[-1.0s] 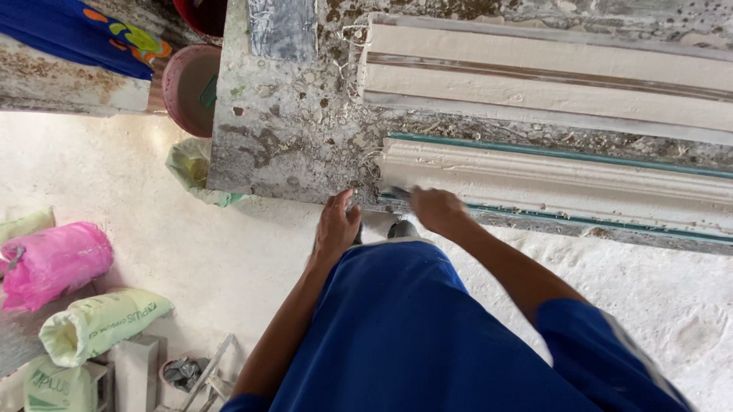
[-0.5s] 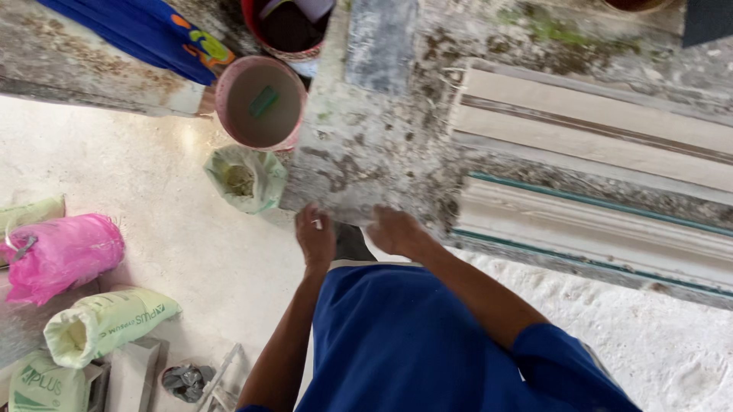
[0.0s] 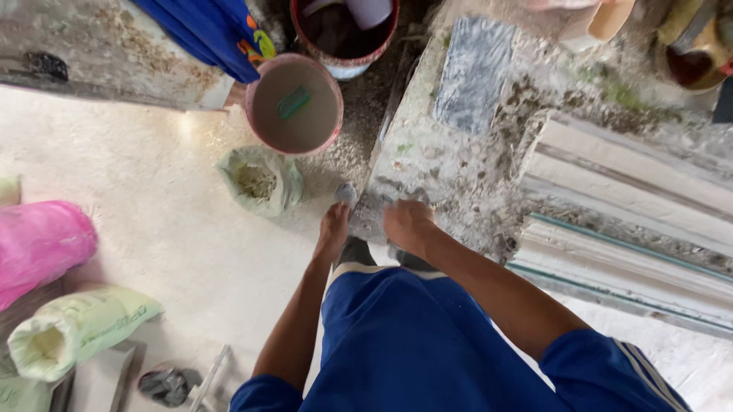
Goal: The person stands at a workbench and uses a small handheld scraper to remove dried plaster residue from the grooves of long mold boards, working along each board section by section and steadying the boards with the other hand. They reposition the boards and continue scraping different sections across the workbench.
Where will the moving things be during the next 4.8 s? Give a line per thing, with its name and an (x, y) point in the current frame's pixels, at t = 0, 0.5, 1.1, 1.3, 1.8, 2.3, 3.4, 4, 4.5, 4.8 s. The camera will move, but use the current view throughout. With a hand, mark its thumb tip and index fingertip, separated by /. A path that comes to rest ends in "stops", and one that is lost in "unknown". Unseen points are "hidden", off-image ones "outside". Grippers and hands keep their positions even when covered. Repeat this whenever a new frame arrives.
small handheld scraper with dark handle: (389, 205) (391, 190) (439, 257) (470, 305) (477, 296) (525, 307) (476, 286) (605, 323) (702, 348) (630, 326)
left hand: (346, 194)/(349, 196) (342, 185)/(362, 192) (298, 191)/(287, 196) (300, 185)/(290, 199) (423, 198)/(421, 175) (459, 244)/(460, 229) (504, 264)/(508, 220) (545, 274)/(561, 241) (597, 290)/(607, 261) (598, 284)/(607, 256)
right hand: (391, 219)/(386, 204) (391, 202)/(395, 194) (427, 257)/(433, 243) (473, 287)/(466, 285) (516, 287)/(504, 282) (558, 297)/(546, 290) (502, 283)/(500, 281) (637, 316)/(625, 314) (728, 343)/(718, 339) (656, 323)/(650, 320)

